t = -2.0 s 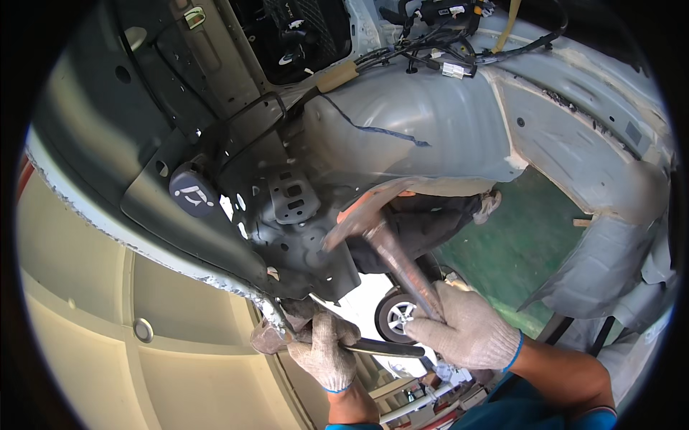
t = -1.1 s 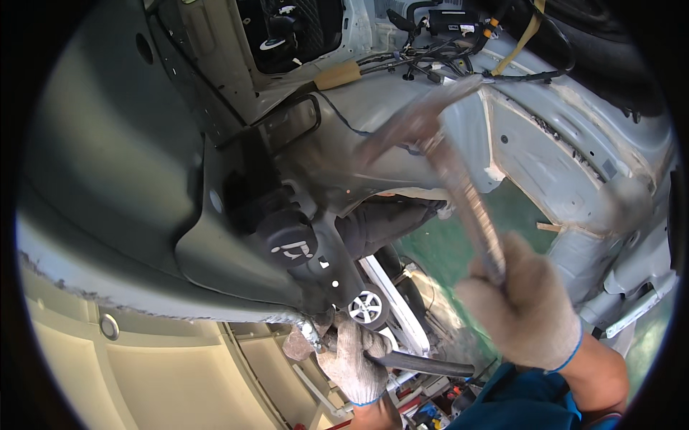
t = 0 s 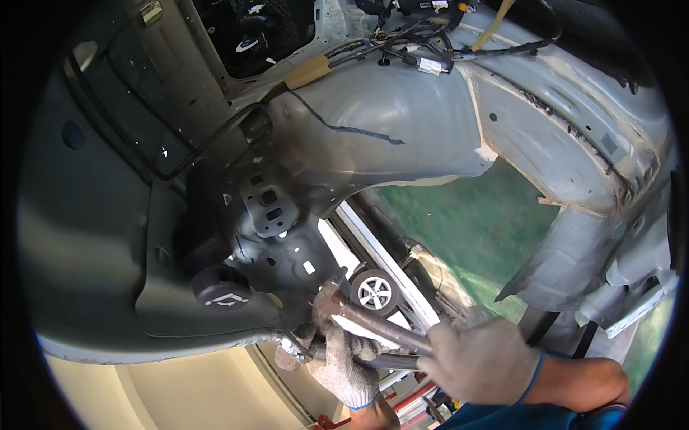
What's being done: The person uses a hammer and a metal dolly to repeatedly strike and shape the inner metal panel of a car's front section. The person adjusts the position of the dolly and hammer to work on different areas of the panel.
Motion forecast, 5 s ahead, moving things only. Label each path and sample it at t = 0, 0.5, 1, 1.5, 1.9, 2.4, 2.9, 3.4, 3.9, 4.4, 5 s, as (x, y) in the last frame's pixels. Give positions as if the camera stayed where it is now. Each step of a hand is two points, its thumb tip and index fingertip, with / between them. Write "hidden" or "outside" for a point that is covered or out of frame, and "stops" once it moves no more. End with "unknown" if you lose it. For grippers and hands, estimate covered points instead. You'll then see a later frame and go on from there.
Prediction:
cross-peen body hammer with shiny metal handle: (379, 325) (386, 289) (400, 285) (439, 280) (419, 295) (515, 332) (491, 380) (464, 301) (433, 294) (410, 285) (374, 294)
small block-head sledgehammer with dark handle: (382, 361) (370, 361) (367, 354) (371, 351) (384, 361) (426, 322) (401, 321) (353, 297) (381, 351) stops
left hand: (338, 328)/(329, 328) (328, 326)/(322, 329) (321, 324)/(322, 334) (329, 310)/(323, 317) (370, 330)/(369, 329) (405, 286)/(409, 284) (367, 281)/(374, 280) (355, 292)/(349, 280) (343, 311)/(344, 315) (331, 323)/(335, 316) (337, 322)/(342, 315)
right hand: (430, 362)/(452, 346) (407, 347)/(426, 334) (416, 337)/(434, 322) (440, 331)/(464, 315) (425, 337)/(441, 330) (505, 358)/(517, 357) (478, 389)/(505, 380) (463, 337)/(471, 312) (435, 335)/(447, 335) (421, 344)/(431, 343) (407, 339)/(413, 328)

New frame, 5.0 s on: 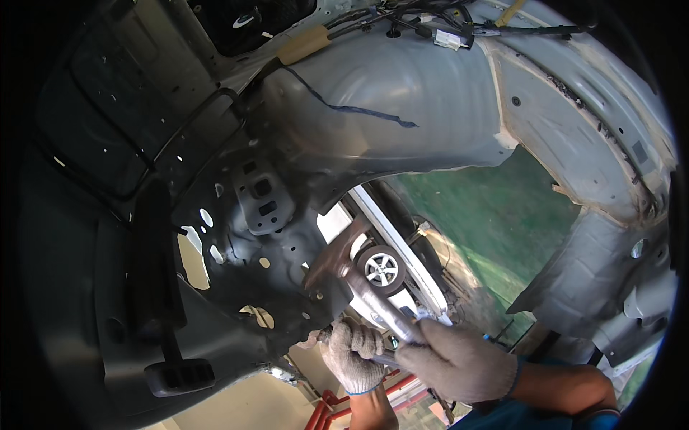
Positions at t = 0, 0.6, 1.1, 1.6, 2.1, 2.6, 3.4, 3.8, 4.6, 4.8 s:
cross-peen body hammer with shiny metal handle: (377, 304) (511, 190) (369, 326) (381, 320) (440, 252) (537, 204) (479, 253) (464, 271) (499, 246) (403, 350)
small block-head sledgehammer with dark handle: (385, 357) (387, 359) (320, 340) (393, 361) (400, 362) (404, 363) (415, 361) (415, 364) (425, 362) (431, 361)
left hand: (337, 325)/(342, 317) (341, 324)/(346, 323) (343, 323)/(345, 326) (344, 327)/(347, 322) (349, 330)/(352, 321) (350, 330)/(354, 321) (361, 330)/(367, 320) (360, 333)/(367, 330) (374, 330)/(378, 319) (375, 329)/(381, 319)
right hand: (410, 357)/(418, 341) (441, 308)/(443, 280) (390, 366)/(391, 345) (404, 376)/(413, 354) (450, 340)/(453, 319) (484, 304)/(488, 313) (470, 335)/(484, 324) (462, 346)/(460, 339) (462, 352)/(461, 349) (423, 379)/(435, 365)

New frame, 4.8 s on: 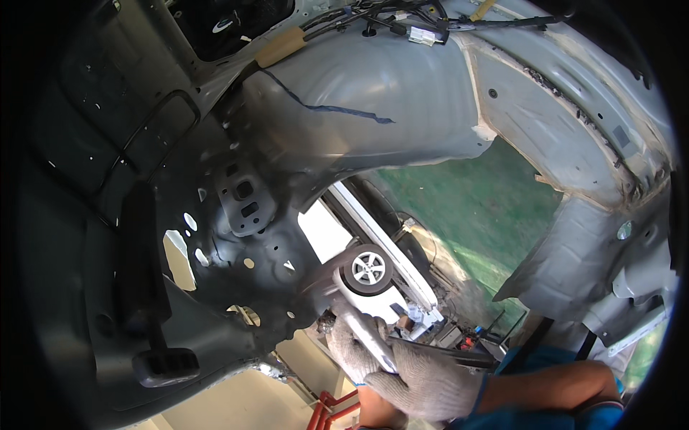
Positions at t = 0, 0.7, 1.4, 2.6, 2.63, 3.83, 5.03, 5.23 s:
cross-peen body hammer with shiny metal handle: (363, 331) (407, 342) (403, 251) outside outside (290, 343) (452, 263) (386, 265)
small block-head sledgehammer with dark handle: (401, 346) (352, 327) (341, 319) (423, 330) (424, 336) (357, 340) (324, 280) (320, 272)
left hand: (341, 314)/(346, 305) (373, 307)/(377, 312) (305, 278)/(308, 270) (376, 268)/(390, 276) (372, 266)/(391, 278) (284, 268)/(307, 274) (329, 275)/(330, 269) (328, 266)/(311, 261)
right hand: (384, 361)/(399, 347) (391, 376)/(403, 360) (397, 292)/(432, 258) outside outside (309, 360)/(295, 354) (443, 289)/(470, 296) (379, 289)/(402, 286)

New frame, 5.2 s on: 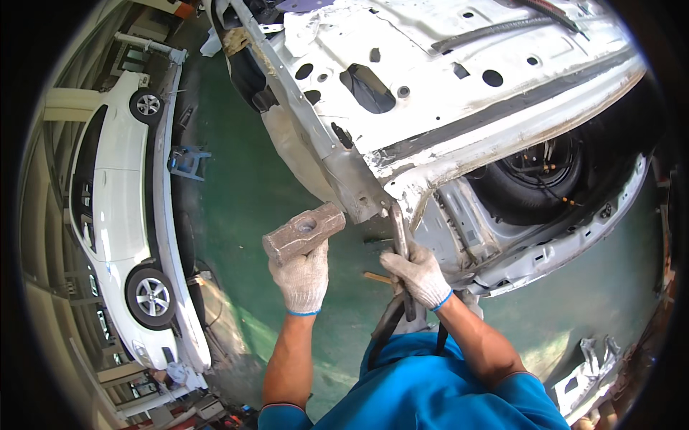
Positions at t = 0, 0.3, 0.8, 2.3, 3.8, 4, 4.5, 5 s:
cross-peen body hammer with shiny metal handle: (401, 239) (374, 249) (382, 259) (407, 234) (479, 293) (456, 260) (437, 279) (412, 242)
small block-head sledgehammer with dark handle: (304, 236) (293, 234) (282, 235) (272, 245) (336, 244) (345, 254) (430, 278) (426, 255)
left hand: (322, 234)/(303, 223) (311, 230)/(293, 217) (301, 231)/(292, 217) (301, 242)/(285, 229) (359, 242)/(347, 235) (367, 253)/(359, 246) (430, 229)/(428, 240) (414, 190)/(419, 203)
right hand: (386, 255)/(391, 261) (369, 261)/(361, 279) (387, 258)/(374, 288) (405, 247)/(396, 267) (459, 317)/(467, 308) (440, 297)/(451, 283) (401, 288)/(413, 267) (414, 273)/(421, 267)

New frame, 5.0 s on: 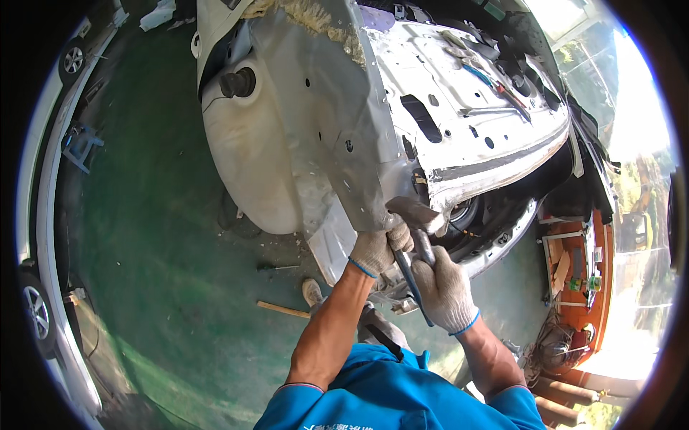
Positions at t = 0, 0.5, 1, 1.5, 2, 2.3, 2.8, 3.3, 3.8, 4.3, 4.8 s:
cross-peen body hammer with shiny metal handle: (423, 243) (462, 239) (422, 242) (425, 248) (437, 255) (432, 258) (431, 251) (413, 239) (411, 281) (393, 312) (374, 309)
small block-head sledgehammer with dark handle: (403, 262) (391, 271) (385, 274) (389, 281) (386, 289) (389, 286) (392, 280) (390, 277) (386, 284) (335, 294) (276, 332)
left hand: (396, 206)/(396, 217) (403, 216)/(388, 232) (401, 224)/(394, 225) (400, 236)/(403, 234) (399, 248)/(401, 245) (401, 245)/(402, 241) (405, 234)/(398, 237) (403, 232)/(402, 227) (387, 248)/(392, 246) (324, 266)/(320, 275) (264, 307)/(265, 308)
right hand: (431, 267)/(429, 264) (430, 265)/(434, 256) (422, 269)/(423, 273) (420, 275)/(427, 268) (425, 282)/(427, 276) (419, 284)/(422, 278) (427, 275)/(423, 281) (417, 265)/(414, 276) (401, 300)/(403, 296) (394, 334)/(403, 316) (380, 330)/(388, 317)

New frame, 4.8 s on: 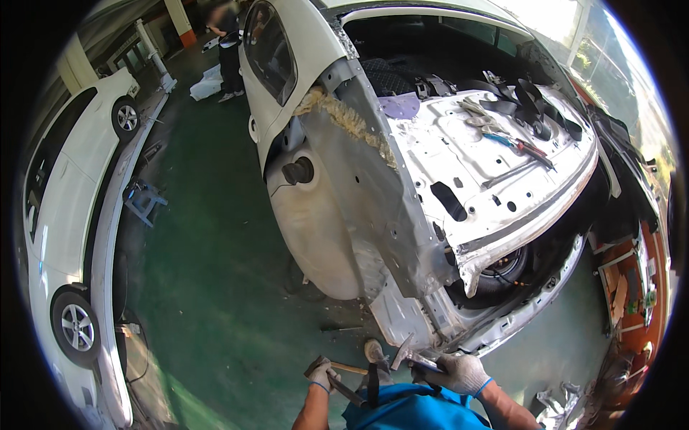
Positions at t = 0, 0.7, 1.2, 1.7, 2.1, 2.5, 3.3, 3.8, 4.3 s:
cross-peen body hammer with shiny metal handle: (424, 361) (441, 355) (430, 359) (419, 355) (455, 346) (467, 335) (470, 323) stops
small block-head sledgehammer with dark handle: (336, 384) (350, 401) (331, 403) (308, 406) (338, 408) (342, 417) outside outside outside
left hand: (327, 362)/(327, 363) (355, 384)/(355, 388) (339, 387)/(338, 392) (320, 388)/(318, 393) (346, 390)/(344, 397) (355, 421)/(351, 428) outside (347, 425)/(338, 429) (345, 429)/outside
right hand: (428, 378)/(436, 368) (444, 374)/(457, 365) (431, 372)/(445, 368) (423, 372)/(430, 366) (454, 361)/(461, 359) (466, 350)/(468, 352) (471, 336)/(473, 332) (472, 338)/(473, 328) (471, 335)/(469, 328)

